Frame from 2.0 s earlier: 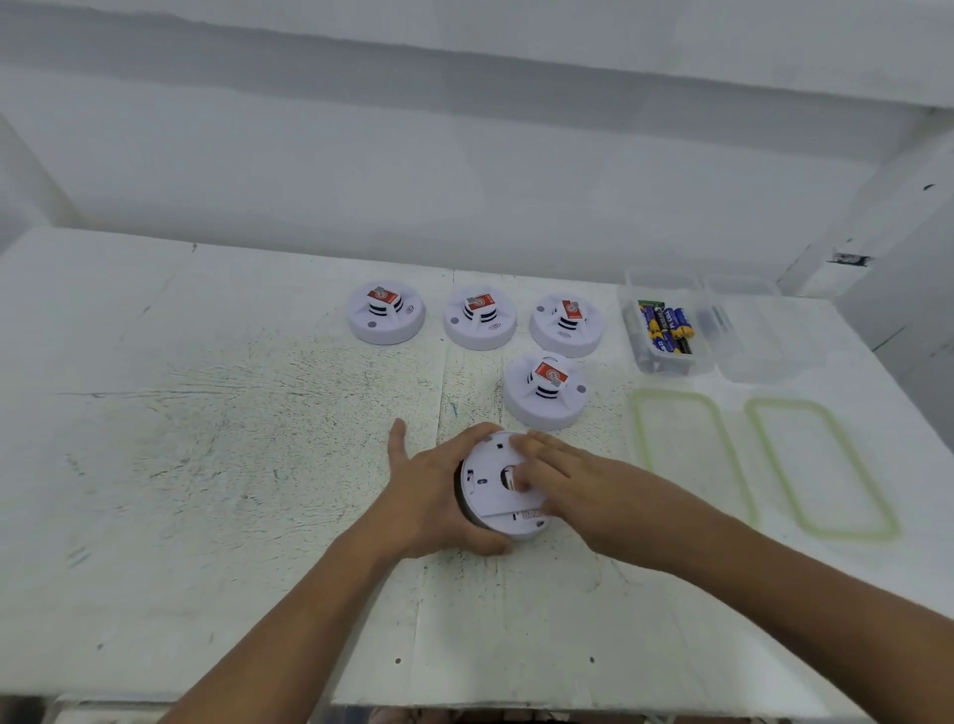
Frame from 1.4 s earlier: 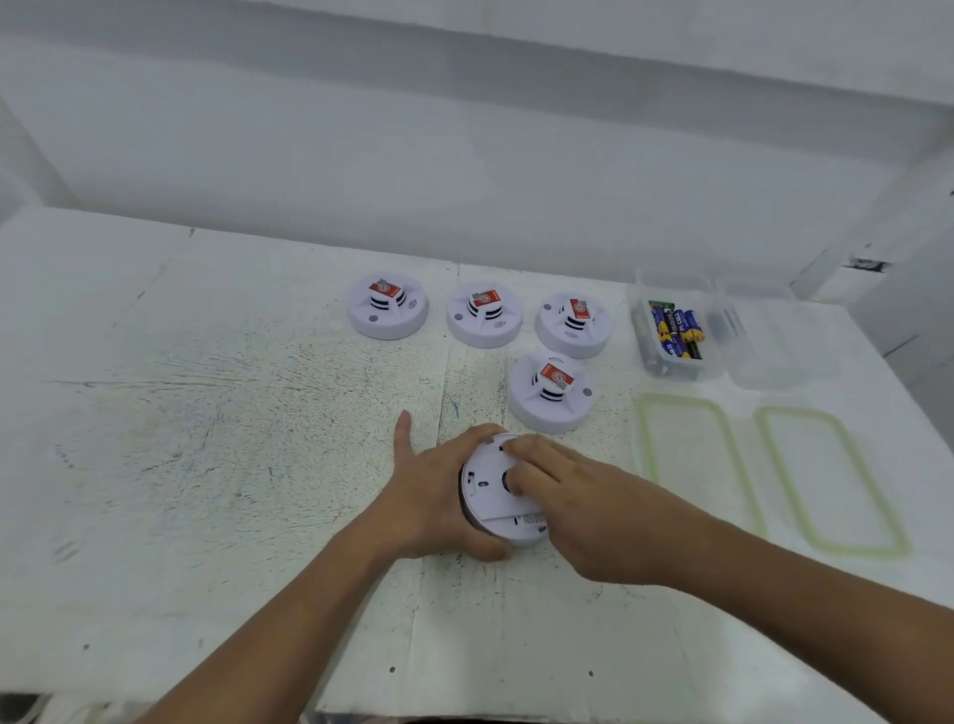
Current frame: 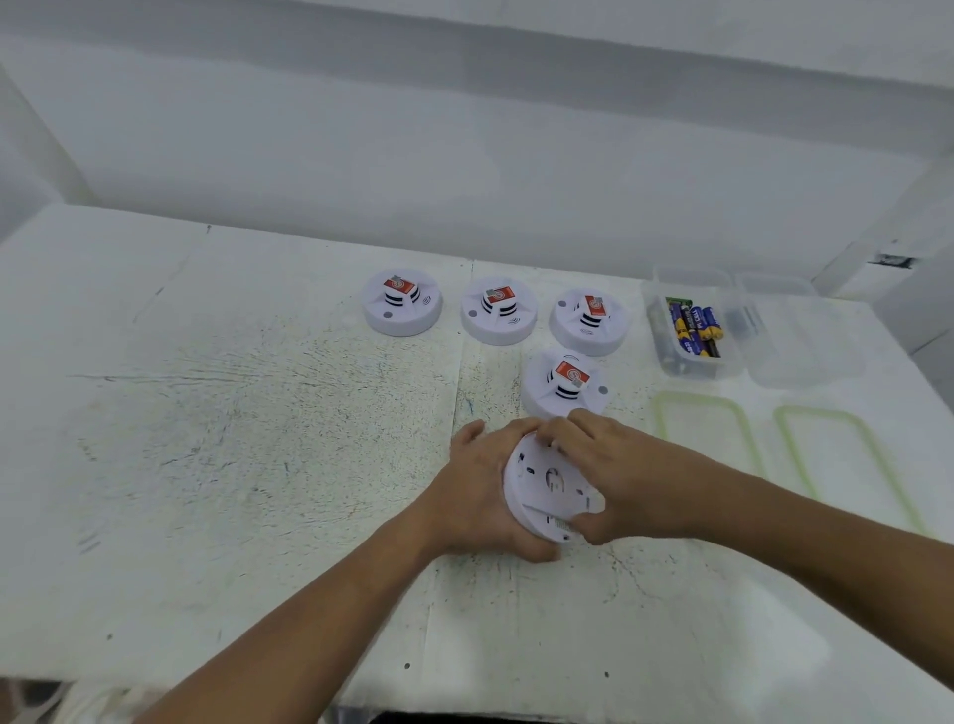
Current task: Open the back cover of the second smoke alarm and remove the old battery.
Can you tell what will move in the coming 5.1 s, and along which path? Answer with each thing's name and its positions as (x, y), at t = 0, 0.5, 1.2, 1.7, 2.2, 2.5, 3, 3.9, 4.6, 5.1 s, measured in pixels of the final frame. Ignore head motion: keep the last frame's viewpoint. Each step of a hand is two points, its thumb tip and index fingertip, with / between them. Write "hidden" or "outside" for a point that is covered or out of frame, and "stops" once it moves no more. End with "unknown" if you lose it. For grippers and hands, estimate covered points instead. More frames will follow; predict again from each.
white round smoke alarm: (546, 490) (539, 490) (539, 493) (546, 484) (548, 485) (550, 488) (544, 489) (529, 499) (549, 495) (570, 495)
white plastic back cover: (553, 481) (550, 485) (548, 484) (553, 481) (549, 479) (552, 481) (575, 466) (596, 462) (608, 484) (608, 484)
left hand: (569, 548)/(564, 436) (560, 537)/(549, 456) (552, 540)/(548, 456) (553, 543)/(557, 442) (565, 546)/(562, 449) (569, 548)/(565, 455) (569, 557)/(556, 457) (554, 570)/(522, 442) (583, 560)/(534, 432) (615, 569)/(550, 433)
right hand: (557, 520)/(525, 426) (561, 536)/(516, 434) (567, 530)/(517, 444) (563, 519)/(524, 440) (548, 506)/(543, 449) (552, 505)/(564, 451) (569, 487)/(604, 457) (588, 513)/(613, 498) (692, 463)/(700, 435) (719, 447)/(717, 424)

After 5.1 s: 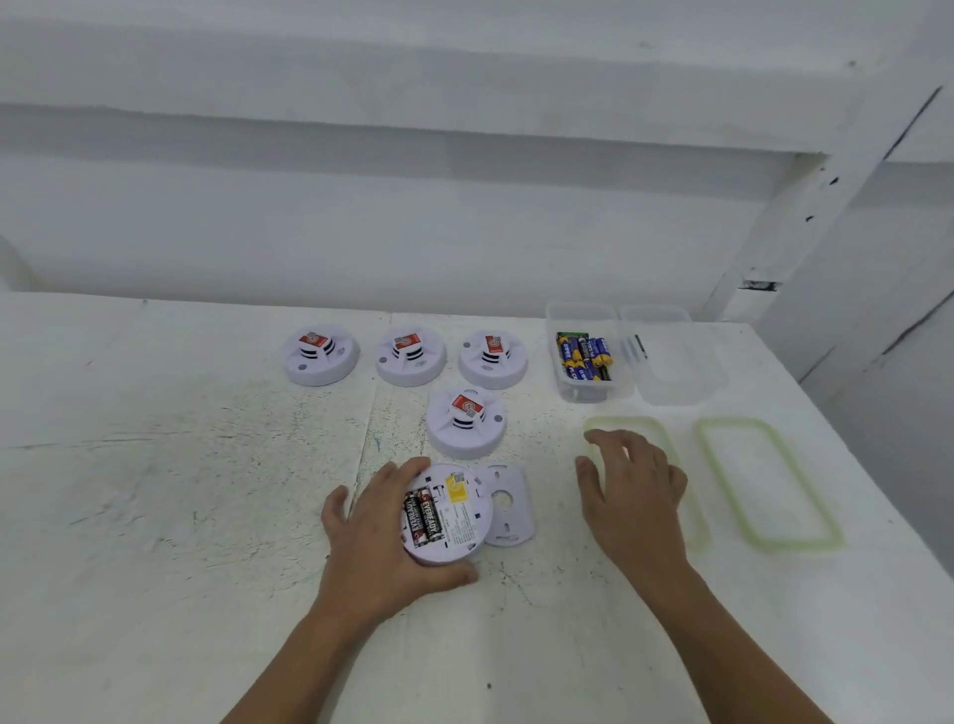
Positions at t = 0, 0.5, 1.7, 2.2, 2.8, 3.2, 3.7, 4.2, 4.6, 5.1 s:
black AA battery: (429, 515) (432, 515) (509, 399) (584, 370) (648, 344) stops
black AA battery: (414, 518) (414, 518) (414, 518) (414, 518) (414, 518) (414, 518) (436, 520) (426, 515) (431, 515) (437, 515)
left hand: (483, 577)/(431, 459) (477, 562)/(425, 460) (456, 567)/(433, 461) (463, 566)/(426, 447) (465, 564)/(424, 448) (469, 566)/(431, 466) (457, 557)/(437, 465) (457, 562)/(435, 462) (457, 551)/(437, 463) (463, 570)/(437, 463)
right hand: (587, 458)/(589, 437) (434, 485)/(420, 484) (503, 387)/(508, 375) (654, 331)/(666, 329) (657, 327)/(659, 324) (669, 283)/(660, 296) (471, 532)/(441, 534) (474, 518)/(455, 525) (458, 525)/(449, 529) (470, 510)/(447, 514)

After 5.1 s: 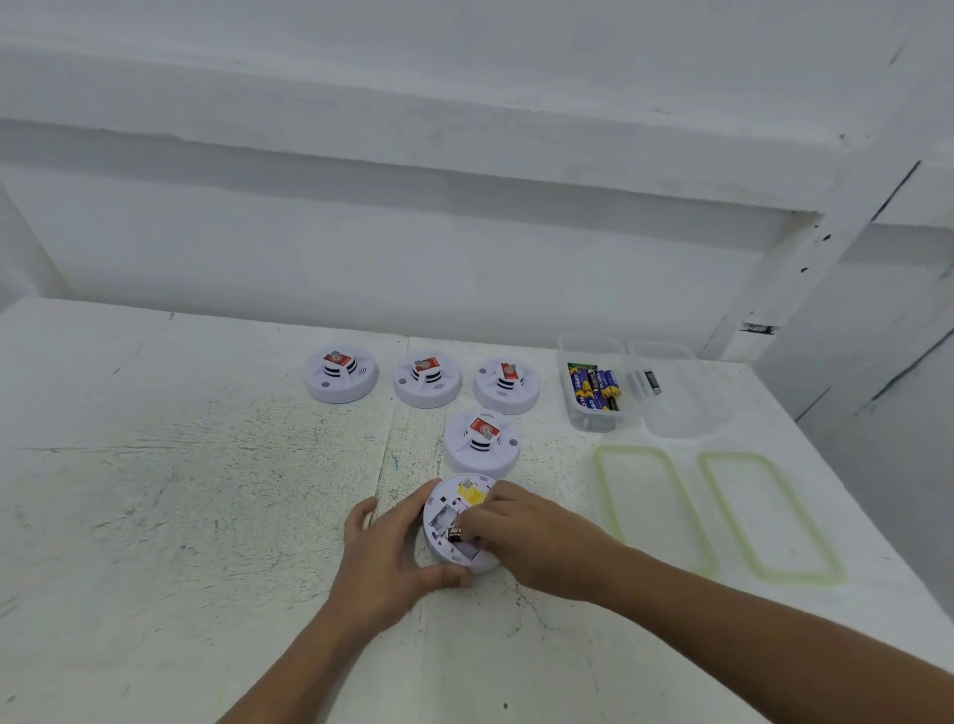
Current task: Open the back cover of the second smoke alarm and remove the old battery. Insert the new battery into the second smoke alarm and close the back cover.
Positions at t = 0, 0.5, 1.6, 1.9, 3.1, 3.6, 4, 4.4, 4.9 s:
white round smoke alarm: (465, 521) (478, 515) (480, 506) hidden hidden (461, 510) stops
black AA battery: (458, 533) (599, 373) (663, 379) hidden hidden (658, 380) stops
blue and yellow AA battery: hidden hidden hidden hidden (567, 372) (465, 518) (453, 531) stops
right hand: (491, 528)/(469, 531) (606, 392)/(597, 374) (681, 379)/(673, 370) (656, 341)/(639, 333) (563, 375)/(557, 352) (477, 522)/(456, 509) (469, 531)/(454, 529) (477, 540)/(462, 526) (478, 535)/(461, 524)

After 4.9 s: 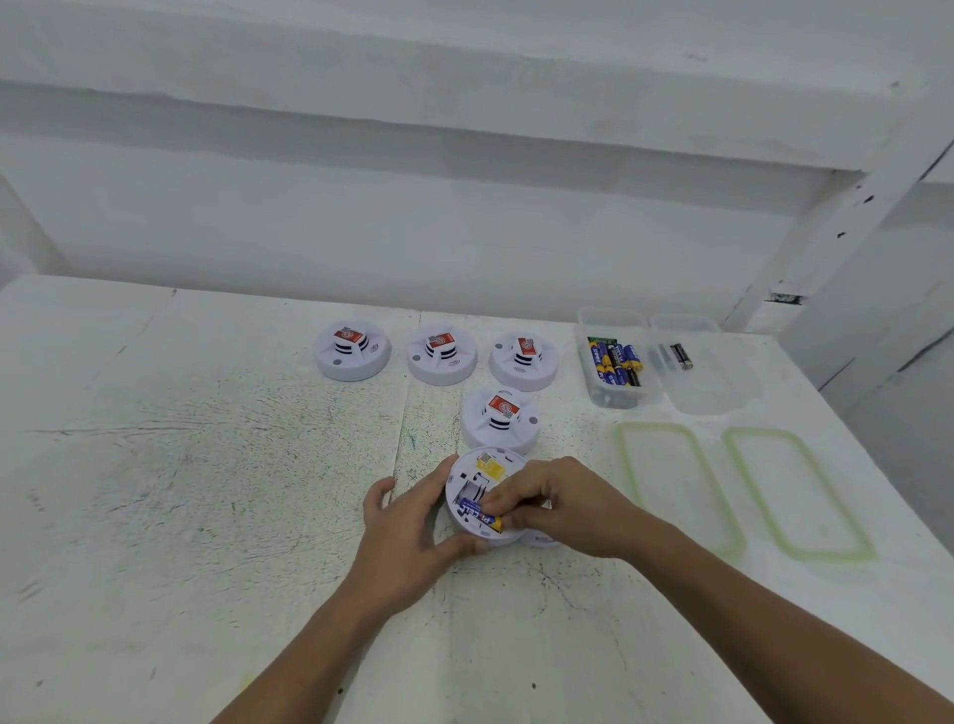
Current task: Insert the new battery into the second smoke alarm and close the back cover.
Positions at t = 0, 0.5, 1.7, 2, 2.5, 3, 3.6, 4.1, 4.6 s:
blue and yellow AA battery: hidden hidden hidden hidden hidden (565, 386) (491, 489) (487, 500) (489, 506)
left hand: (499, 536)/(484, 456) (500, 532)/(483, 457) (504, 541)/(474, 455) (504, 539)/(470, 439) (502, 537)/(469, 454) (505, 542)/(471, 450) (505, 540)/(481, 456) (507, 532)/(466, 445) (504, 530)/(466, 446)
right hand: (502, 517)/(484, 505) (499, 516)/(479, 508) (640, 343)/(631, 345) (628, 359)/(626, 354) (636, 343)/(629, 341) (568, 388)/(562, 377) (477, 479)/(465, 467) (473, 496)/(473, 479) (474, 486)/(470, 484)

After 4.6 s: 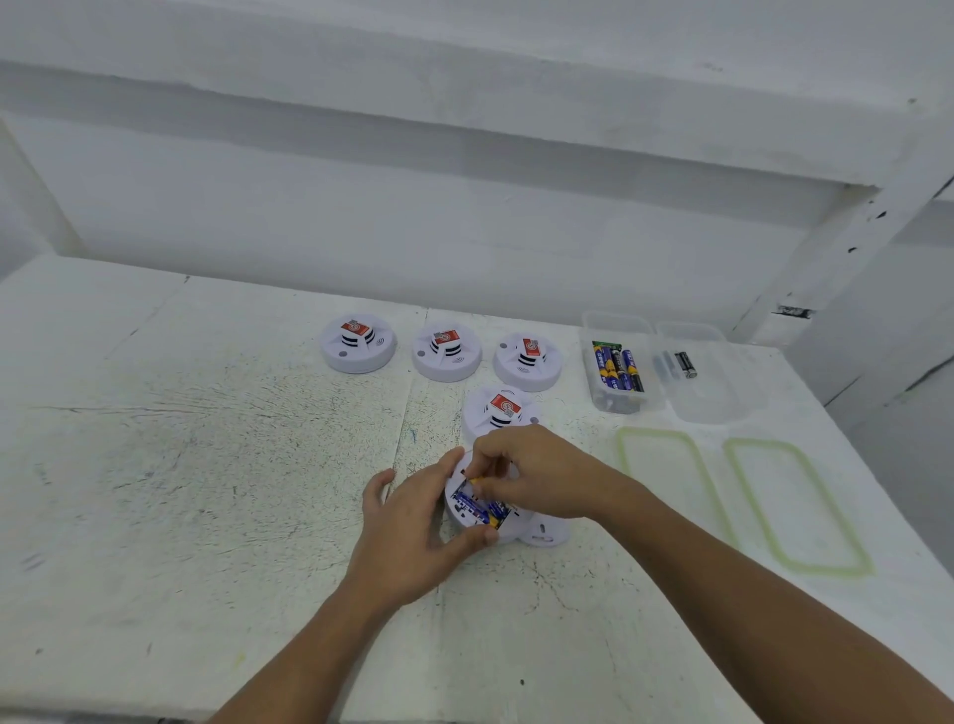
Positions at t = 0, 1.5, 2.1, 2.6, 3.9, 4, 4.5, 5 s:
white plastic back cover: (546, 531) (546, 531) (553, 523) (584, 549) (487, 494) (489, 494) (481, 494) (483, 505)
left hand: (499, 526)/(465, 442) (502, 530)/(469, 444) (496, 535)/(462, 442) (505, 555)/(455, 454) unknown
right hand: (472, 482)/(468, 479) (485, 481)/(483, 476) (537, 560)/(555, 574) (571, 573)/(588, 576) (510, 506)/(499, 498) (510, 507)/(499, 498) (480, 518)/(446, 491) (493, 529)/(455, 507)

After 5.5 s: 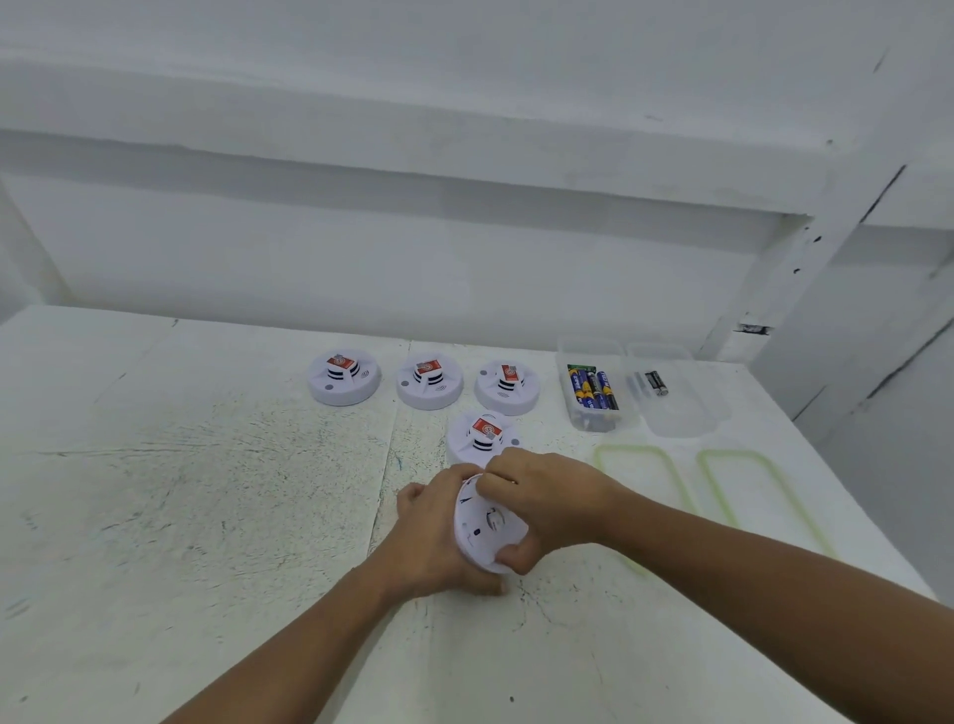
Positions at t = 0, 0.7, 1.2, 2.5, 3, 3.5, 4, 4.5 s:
white round smoke alarm: (489, 524) (486, 525) (487, 526) (509, 491) (501, 498) stops
left hand: (518, 581)/(508, 479) (517, 562)/(511, 485) (518, 556)/(494, 507) (477, 462)/(497, 502) (480, 524)/(480, 477) (472, 526)/(475, 472) (468, 528)/(466, 464) (483, 528)/(470, 460)
right hand: (501, 560)/(498, 497) (496, 567)/(496, 491) (488, 565)/(499, 492) (548, 472)/(537, 489) (541, 486)/(522, 503) (539, 493)/(522, 509) stops

